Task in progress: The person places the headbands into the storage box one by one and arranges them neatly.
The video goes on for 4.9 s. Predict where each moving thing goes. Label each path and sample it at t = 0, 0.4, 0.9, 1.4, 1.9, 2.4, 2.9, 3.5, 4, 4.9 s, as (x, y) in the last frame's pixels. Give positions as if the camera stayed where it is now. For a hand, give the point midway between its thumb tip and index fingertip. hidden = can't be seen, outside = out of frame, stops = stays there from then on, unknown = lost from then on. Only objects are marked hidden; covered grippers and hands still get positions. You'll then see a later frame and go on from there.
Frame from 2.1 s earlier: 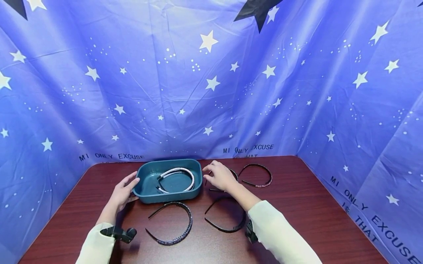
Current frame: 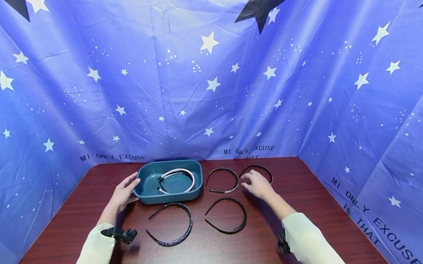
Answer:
black headband with pink decoration: (256, 176) (256, 176) (256, 176) (256, 176) (256, 176) (257, 176) (257, 175) (255, 171) (253, 169) (247, 167)
right hand: (245, 183) (252, 184) (262, 184) (266, 185) (266, 188) (265, 189) (263, 184) (260, 180) (257, 178) (252, 176)

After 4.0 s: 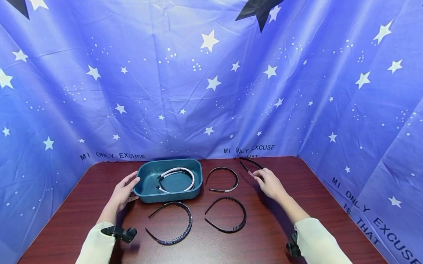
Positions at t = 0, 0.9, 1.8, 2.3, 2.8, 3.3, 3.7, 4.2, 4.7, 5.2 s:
black headband with pink decoration: (253, 169) (247, 166) (239, 165) (236, 164) (231, 165) (225, 165) (219, 165) (214, 166) (207, 167) (200, 168)
right hand: (257, 178) (252, 176) (245, 175) (242, 174) (237, 175) (232, 175) (226, 175) (220, 175) (213, 177) (207, 179)

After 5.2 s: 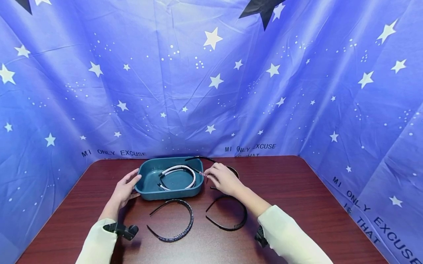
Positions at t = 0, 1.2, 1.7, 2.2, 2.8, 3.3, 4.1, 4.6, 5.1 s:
black headband with pink decoration: (202, 166) (189, 168) (183, 171) (180, 174) stops
right hand: (208, 177) (195, 180) (189, 183) (185, 185) stops

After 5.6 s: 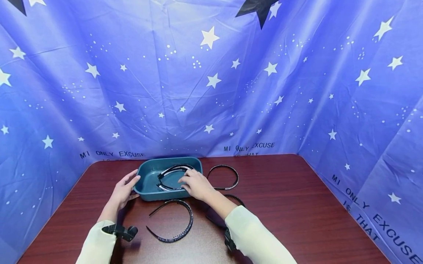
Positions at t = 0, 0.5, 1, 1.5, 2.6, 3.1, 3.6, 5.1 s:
right hand: (182, 186) (182, 185) (188, 181) (198, 179) (230, 184) (236, 186) (234, 188) (229, 180)

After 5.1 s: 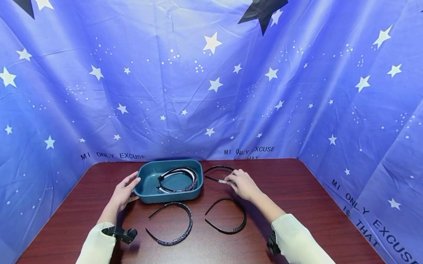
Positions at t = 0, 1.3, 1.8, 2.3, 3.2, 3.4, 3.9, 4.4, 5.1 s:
black headband with white decoration: (220, 175) (220, 170) (216, 170) (211, 171) (198, 170) (195, 170) (188, 172) (183, 173) (178, 176)
right hand: (229, 184) (228, 177) (224, 178) (219, 179) (205, 180) (202, 181) (197, 181) (191, 184) (184, 186)

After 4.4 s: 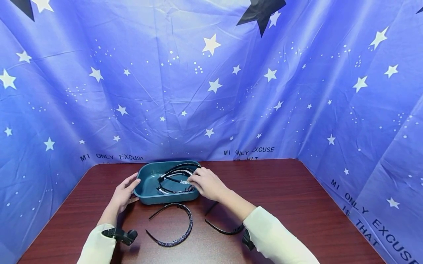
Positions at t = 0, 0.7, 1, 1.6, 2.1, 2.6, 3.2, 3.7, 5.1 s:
right hand: (191, 184) (184, 187) (182, 187) (181, 187) (180, 188) (180, 189) (181, 189) (181, 189) (192, 186)

